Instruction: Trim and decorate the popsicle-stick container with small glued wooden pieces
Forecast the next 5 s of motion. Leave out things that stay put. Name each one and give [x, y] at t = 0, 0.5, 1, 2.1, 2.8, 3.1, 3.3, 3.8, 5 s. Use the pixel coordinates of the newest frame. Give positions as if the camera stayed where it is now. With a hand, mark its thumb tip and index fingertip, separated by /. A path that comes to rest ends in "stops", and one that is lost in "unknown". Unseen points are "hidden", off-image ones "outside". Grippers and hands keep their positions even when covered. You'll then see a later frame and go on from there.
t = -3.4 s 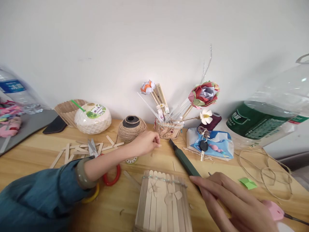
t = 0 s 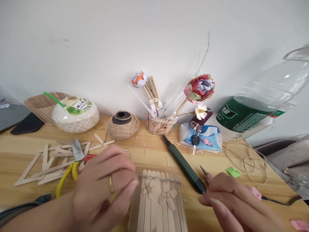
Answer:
left hand: [129, 177]/[138, 194] [146, 187]/[161, 193] [154, 210]/[169, 202] [157, 208]/[171, 197] [156, 210]/[170, 198] [152, 201]/[166, 196] [151, 201]/[166, 197] [155, 202]/[169, 195] [160, 204]/[167, 202]

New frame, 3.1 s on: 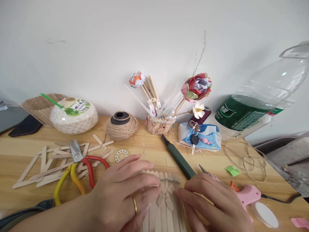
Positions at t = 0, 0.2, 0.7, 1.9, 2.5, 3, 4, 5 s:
long oval wooden petal piece: [169, 204] [169, 204] [169, 204] [169, 204] [169, 210] [175, 217] [175, 206] [172, 209]
short rounded wooden petal piece: [161, 200] [161, 200] hidden hidden hidden hidden hidden [156, 184]
left hand: [150, 201]/[164, 195] [149, 201]/[164, 197] [152, 202]/[168, 195] [158, 204]/[165, 202] [160, 202]/[164, 205] [162, 209]/[161, 216] [158, 208]/[167, 213] [148, 179]/[155, 184]
right hand: [190, 194]/[174, 194] [187, 194]/[172, 193] [189, 200]/[174, 200] [185, 201]/[174, 202] [174, 210]/[167, 206] [176, 216]/[176, 220] [180, 198]/[177, 205] [178, 191]/[168, 189]

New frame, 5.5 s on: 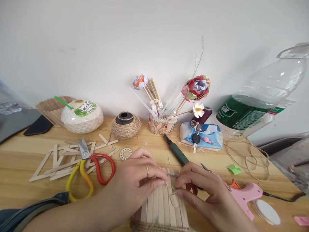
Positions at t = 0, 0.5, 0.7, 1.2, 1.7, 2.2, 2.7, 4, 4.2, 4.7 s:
short rounded wooden petal piece: [166, 184] [164, 189] hidden hidden hidden [166, 193] [165, 193] hidden hidden hidden
left hand: [160, 174]/[170, 183] [155, 179]/[166, 190] [156, 182]/[165, 192] [158, 184]/[169, 199] [155, 185]/[167, 198] [159, 184]/[166, 193] [166, 188]/[163, 191] [162, 184]/[165, 192] [163, 186]/[165, 193] [155, 182]/[172, 189]
right hand: [175, 188]/[176, 194] [176, 188]/[176, 195] [175, 188]/[177, 194] [176, 188]/[178, 195] [175, 189]/[178, 196] [176, 189]/[178, 197] [176, 189]/[179, 197] [176, 191]/[179, 197] [176, 192]/[181, 199] [179, 203]/[176, 213]

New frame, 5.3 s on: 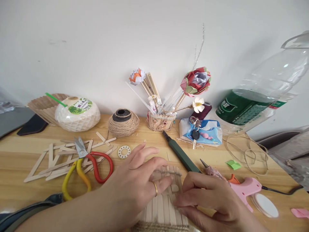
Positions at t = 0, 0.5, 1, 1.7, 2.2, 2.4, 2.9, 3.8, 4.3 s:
left hand: [154, 184]/[173, 182] [151, 180]/[169, 180] [154, 181]/[170, 179] [160, 189]/[168, 195] [156, 176]/[169, 182] [155, 177]/[168, 179] [156, 177]/[166, 183] [154, 177]/[169, 182] [154, 180]/[165, 189]
right hand: [178, 204]/[175, 215] [179, 203]/[173, 210] [182, 192]/[177, 197] [179, 188]/[175, 193] [182, 185]/[169, 177] [180, 188]/[164, 176] stops

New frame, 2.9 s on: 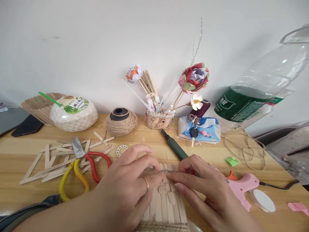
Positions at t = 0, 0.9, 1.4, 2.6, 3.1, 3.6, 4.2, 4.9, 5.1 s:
left hand: [154, 176]/[164, 182] [152, 175]/[168, 180] [152, 179]/[163, 188] [150, 181]/[163, 184] [148, 182]/[166, 182] [133, 162]/[158, 160] [138, 169]/[147, 143] [133, 138]/[140, 141] [135, 139]/[142, 143]
right hand: [178, 186]/[162, 175] [178, 185]/[161, 174] [179, 185]/[161, 175] [179, 188]/[160, 178] [180, 186]/[161, 178] [197, 170]/[183, 166] [220, 151]/[220, 170] [204, 149]/[198, 139] [212, 150]/[204, 149]

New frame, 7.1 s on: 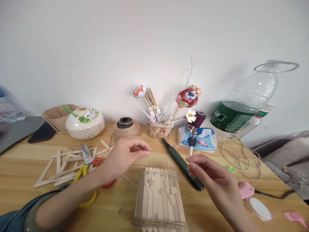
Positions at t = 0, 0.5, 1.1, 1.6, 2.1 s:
tiny wooden chip: [150, 151] [171, 192] [180, 181] [177, 176] [172, 181]
left hand: [146, 150]/[148, 152] [169, 189]/[164, 184] [162, 177]/[159, 176] [156, 161]/[153, 162] [154, 157]/[153, 158]
right hand: [190, 163]/[186, 163] [174, 196]/[171, 190] [181, 179]/[178, 181] [177, 173]/[177, 176] [172, 174]/[174, 183]

